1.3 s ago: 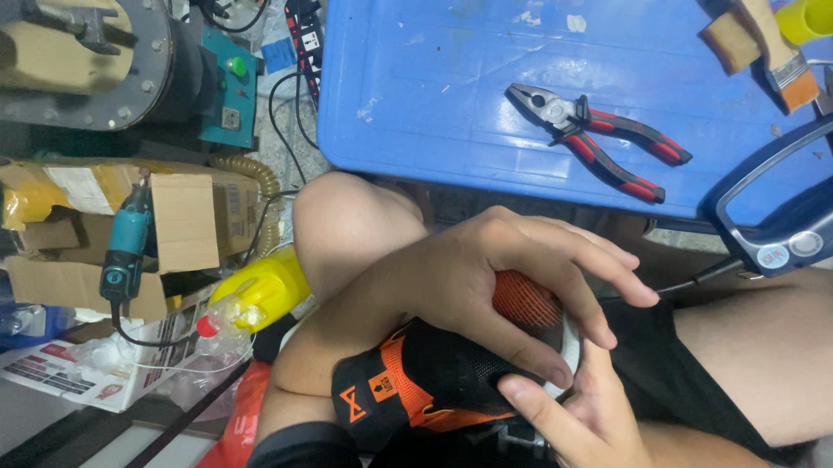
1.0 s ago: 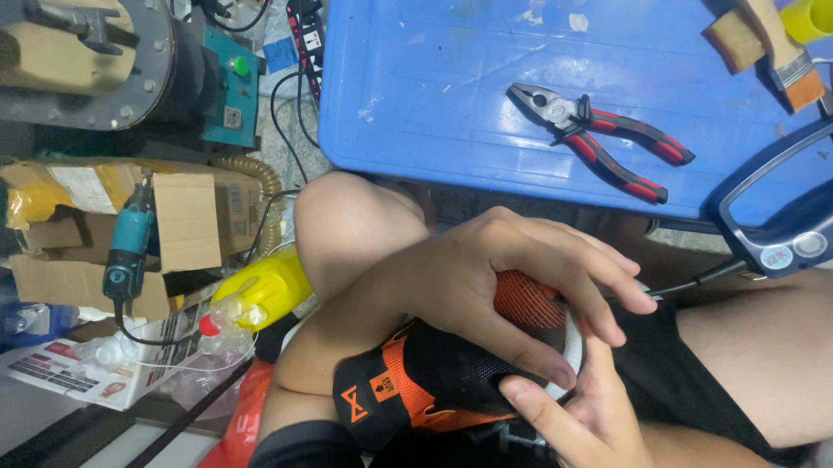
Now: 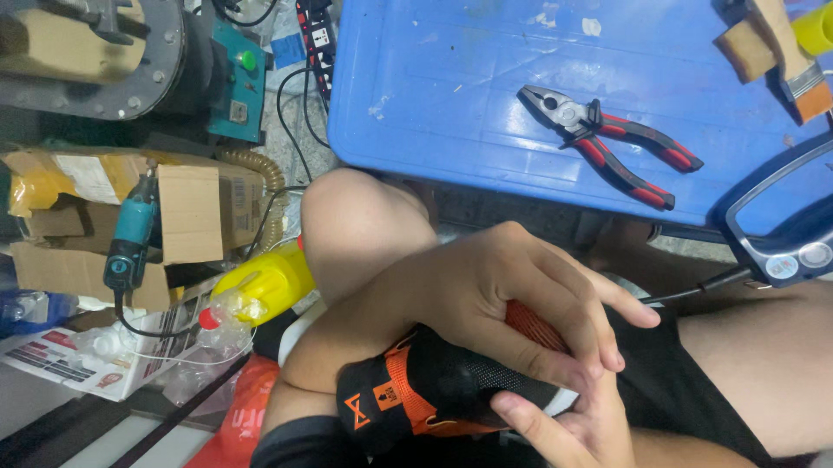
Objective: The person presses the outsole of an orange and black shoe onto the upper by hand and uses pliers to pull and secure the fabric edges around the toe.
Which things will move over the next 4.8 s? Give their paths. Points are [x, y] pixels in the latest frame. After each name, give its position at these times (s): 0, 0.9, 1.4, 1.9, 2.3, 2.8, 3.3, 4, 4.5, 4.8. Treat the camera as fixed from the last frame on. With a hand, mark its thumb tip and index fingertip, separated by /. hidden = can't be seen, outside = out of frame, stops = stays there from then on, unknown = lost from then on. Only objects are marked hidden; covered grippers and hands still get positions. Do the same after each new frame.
orange and black shoe with yellow last: [466, 380] [530, 368] [519, 373] [547, 353] [548, 354] [545, 356] [616, 353] [615, 274] [493, 132] [454, 109]
left hand: [573, 381]/[574, 373] [642, 350]/[646, 315] [684, 301]/[638, 303] [646, 225]/[702, 254] [581, 281]/[652, 263] [590, 287]/[648, 272] [604, 359]/[645, 210] [381, 242]/[433, 231] [335, 148]/[373, 72] [313, 77]/[402, 32]
right hand: [507, 406]/[542, 315] [593, 312]/[566, 229] [595, 332]/[557, 236] [614, 353]/[561, 268] [610, 352]/[554, 251] [607, 355]/[571, 240] [740, 344]/[657, 243] outside/[751, 168] [648, 224]/[707, 126] [584, 284]/[663, 161]

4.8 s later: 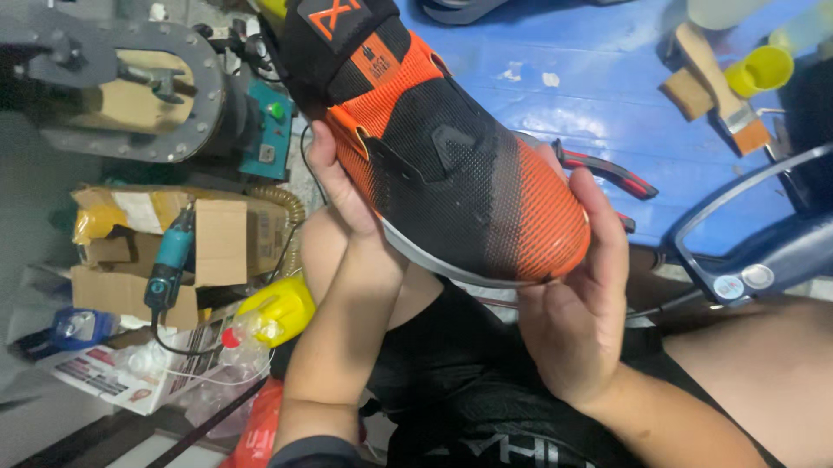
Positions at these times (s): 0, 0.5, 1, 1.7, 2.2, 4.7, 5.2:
orange and black shoe with yellow last: [423, 146] [404, 176] [397, 182] [385, 188] [377, 191] [541, 249] [591, 257]
orange and black shoe with yellow last: [475, 8] [475, 8] [475, 8] [475, 8] [475, 8] outside outside
left hand: [312, 121]/[386, 85] [282, 170]/[376, 93] [281, 190]/[336, 122] [282, 221]/[338, 145] [274, 228]/[335, 148] outside outside
right hand: [528, 287]/[590, 185] [544, 311]/[588, 250] [566, 267]/[586, 203] [585, 257]/[581, 199] [578, 262]/[578, 204] [509, 341]/[538, 227] [542, 342]/[583, 241]

